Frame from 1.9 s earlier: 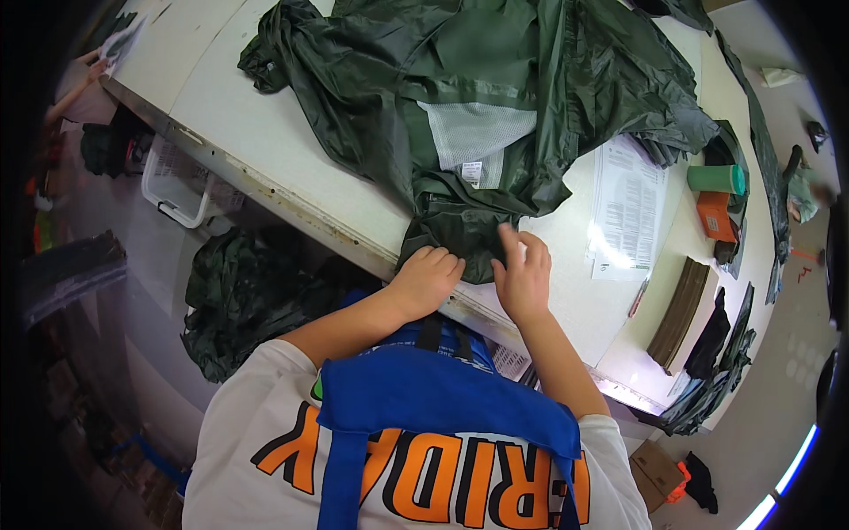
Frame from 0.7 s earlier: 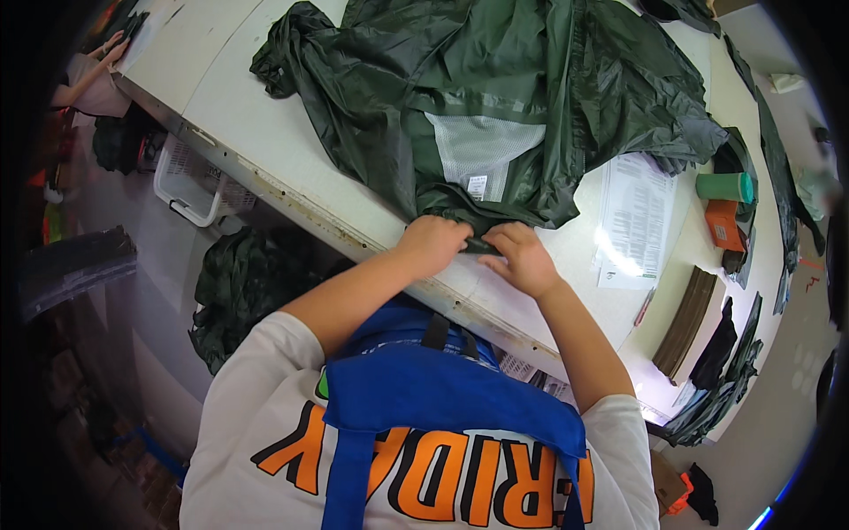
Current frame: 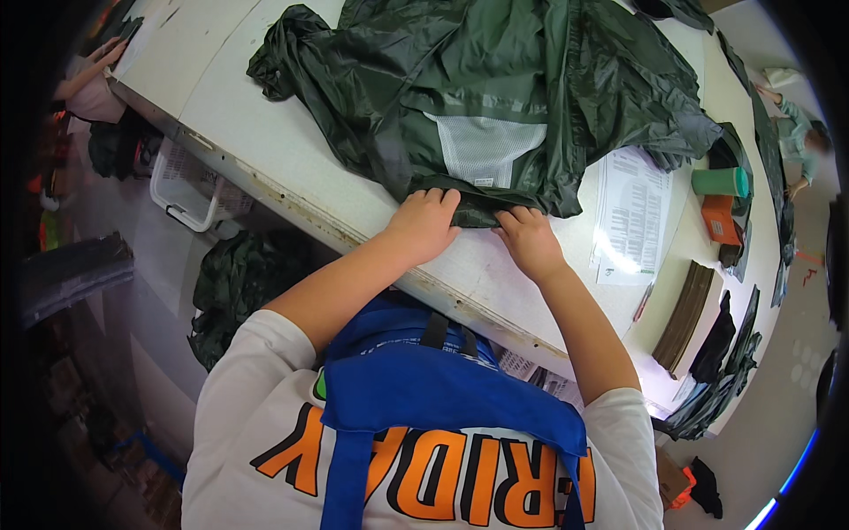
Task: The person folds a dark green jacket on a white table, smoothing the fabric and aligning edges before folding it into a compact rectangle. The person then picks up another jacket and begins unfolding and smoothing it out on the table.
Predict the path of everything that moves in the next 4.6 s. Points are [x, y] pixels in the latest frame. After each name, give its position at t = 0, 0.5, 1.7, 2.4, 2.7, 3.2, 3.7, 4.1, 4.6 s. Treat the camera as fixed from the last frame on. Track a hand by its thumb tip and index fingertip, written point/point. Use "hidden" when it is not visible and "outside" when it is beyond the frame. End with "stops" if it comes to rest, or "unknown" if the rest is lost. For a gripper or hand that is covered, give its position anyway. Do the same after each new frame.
dark green jacket: [484, 93] [482, 89] [487, 104] [488, 100] [492, 107] [487, 113] [474, 107] [432, 78] [416, 62]
thread snips: [642, 302] [642, 302] [642, 302] [642, 302] [642, 302] [642, 302] [646, 299] [594, 277] [337, 188]
left hand: [450, 226]/[450, 203] [418, 223]/[430, 207] [485, 259]/[487, 241] [497, 243]/[490, 243] [412, 209]/[404, 211] [426, 275]/[424, 268] [294, 84]/[252, 73] [339, 192]/[347, 182] [314, 129]/[331, 129]
right hand: [497, 233]/[500, 218] [497, 228]/[501, 217] [522, 240]/[513, 218] [509, 252]/[515, 245] [552, 253]/[558, 250] [623, 255]/[643, 247] [642, 303]/[652, 307] [605, 238]/[602, 237] [378, 204]/[385, 202]

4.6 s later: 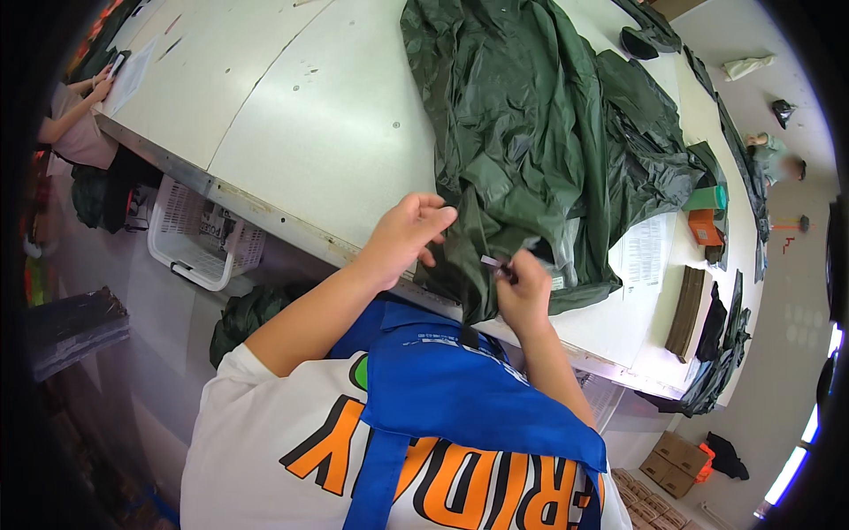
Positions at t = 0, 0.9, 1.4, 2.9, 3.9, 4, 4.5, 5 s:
dark green jacket: [531, 152] [563, 155] [572, 160] [577, 145] [571, 159] [567, 160] [552, 140] [548, 149]
thread snips: [501, 268] [624, 262] [638, 247] [612, 272] [687, 250] [692, 259] [632, 228] [546, 252]
left hand: [442, 206]/[440, 202] [531, 251]/[540, 200] [530, 256]/[532, 204] [544, 271]/[547, 218] [498, 356]/[532, 304] [522, 368]/[537, 300] [513, 305]/[541, 299] [394, 214]/[411, 178]
right hand: [494, 270]/[505, 269] [554, 262]/[578, 230] [574, 247]/[570, 242] [560, 285]/[581, 261] [646, 243]/[623, 229] [612, 253]/[626, 229] [565, 223]/[589, 232] [481, 258]/[474, 256]

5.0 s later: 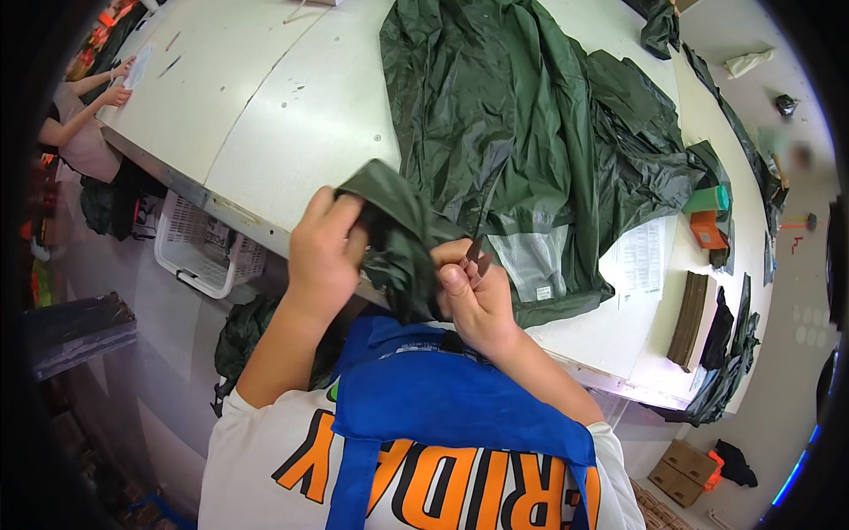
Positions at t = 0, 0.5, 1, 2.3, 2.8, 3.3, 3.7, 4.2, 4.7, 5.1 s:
dark green jacket: [504, 152] [495, 146] [492, 170] [483, 181] [473, 195] [473, 185] [476, 175] [479, 166] [483, 168] [468, 168]
thread snips: [474, 262] [500, 231] [483, 305] [483, 178] [568, 225] [574, 228] [545, 200] [511, 170] [611, 141] [613, 152]
left hand: [353, 226]/[365, 191] [388, 260]/[425, 232] [156, 218]/[148, 203] [427, 231]/[416, 213] [434, 274]/[434, 267] [420, 274]/[419, 269] [413, 270]/[430, 225] [415, 286]/[419, 282] [488, 174]/[487, 152] [454, 143]/[413, 138]
right hand: [434, 269]/[430, 266] [453, 230]/[478, 236] [477, 310]/[491, 292] [493, 183]/[486, 174] [545, 228]/[543, 222] [544, 227]/[546, 225] [469, 284]/[460, 268] [502, 170]/[489, 172] [599, 137]/[603, 136] [501, 281]/[489, 262]

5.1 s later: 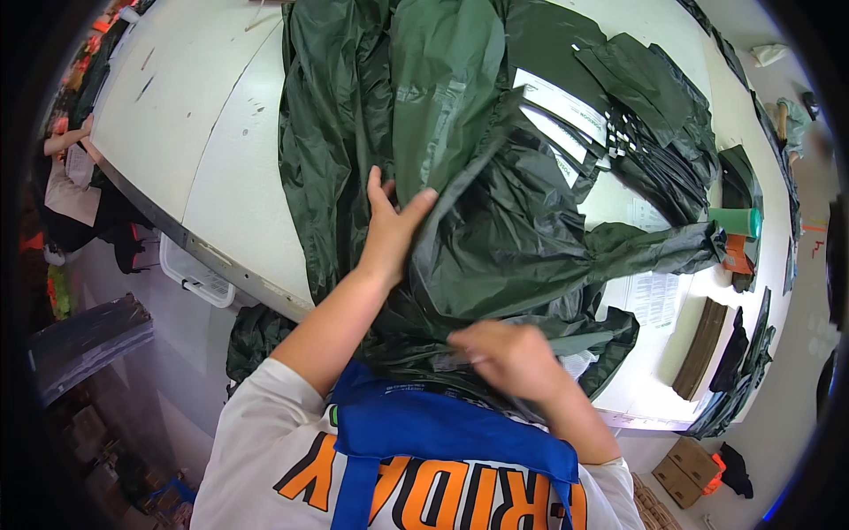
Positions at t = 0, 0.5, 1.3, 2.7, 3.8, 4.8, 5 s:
dark green jacket: [444, 219] [443, 224] [420, 257] [480, 244] [422, 316] [406, 338] [407, 338]
thread snips: [639, 185] [639, 215] [586, 315] [662, 306] hidden [578, 461] [585, 452]
left hand: [426, 187]/[384, 170] [323, 218]/[335, 191] [337, 326]/[354, 263] [486, 325]/[501, 266] [488, 440]/[522, 414] [487, 462]/[490, 451] [492, 449]/[497, 440]
right hand: [476, 359]/[462, 341] [601, 223]/[605, 220] [565, 282]/[568, 282] [639, 289]/[647, 256] [548, 435]/[558, 414] [537, 446]/[541, 428] [540, 440]/[549, 420]

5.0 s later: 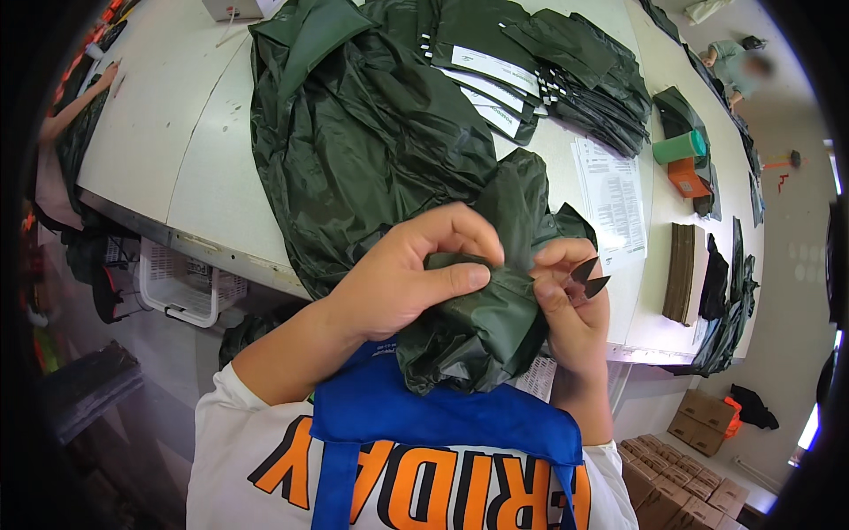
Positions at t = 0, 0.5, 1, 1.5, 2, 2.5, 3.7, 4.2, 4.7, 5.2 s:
dark green jacket: [395, 183] [396, 177] [397, 182] [393, 187] [394, 185] [400, 181] [413, 207] [425, 190] [474, 193] [473, 183]
thread snips: [584, 281] [568, 301] [542, 338] [536, 292] [526, 296] [521, 308] [588, 230] [646, 265] [622, 290] [623, 258]
left hand: [491, 271]/[493, 266] [483, 317]/[491, 268] [482, 304]/[495, 268] [482, 309]/[492, 276] [488, 313]/[500, 280] [465, 295]/[489, 291] [317, 209]/[304, 174] [542, 272]/[561, 190] [569, 271]/[572, 266] [554, 270]/[560, 260]
right hand: [537, 282]/[537, 254] [506, 293]/[524, 269] [510, 304]/[504, 298] [534, 308]/[554, 273] [527, 309]/[542, 275] [491, 322]/[506, 297] [576, 245]/[585, 224] [619, 269]/[633, 240] [589, 277]/[609, 247] [591, 263]/[593, 261]

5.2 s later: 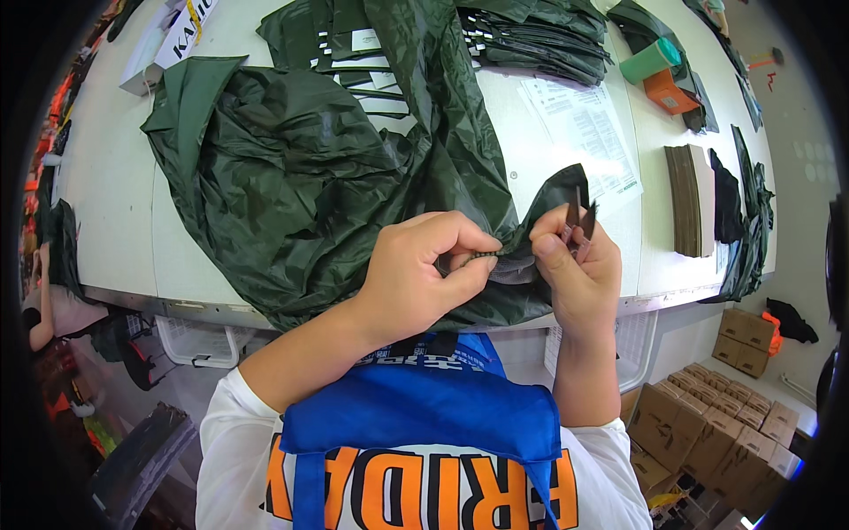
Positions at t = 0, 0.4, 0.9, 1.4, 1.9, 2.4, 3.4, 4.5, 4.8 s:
dark green jacket: [352, 196] [360, 203] [362, 203] [362, 207] [366, 208] [338, 194] [340, 212] [299, 216] [269, 236]
thread snips: [577, 228] [551, 291] [546, 282] [541, 292] [541, 296] hidden hidden hidden [392, 245]
left hand: [483, 265]/[486, 252] [481, 282]/[482, 277] [473, 268]/[475, 276] [476, 289]/[479, 291] [477, 304]/[489, 304] [465, 321]/[470, 283] [335, 245]/[335, 210] [282, 262]/[295, 250] [297, 274]/[322, 256]
right hand: [531, 246]/[535, 241] [542, 278]/[526, 257] [520, 291]/[542, 259] [520, 303]/[547, 275] [527, 307]/[550, 284] [605, 253]/[615, 225] [326, 172]/[323, 113] [502, 206]/[491, 155] [386, 266]/[397, 215]

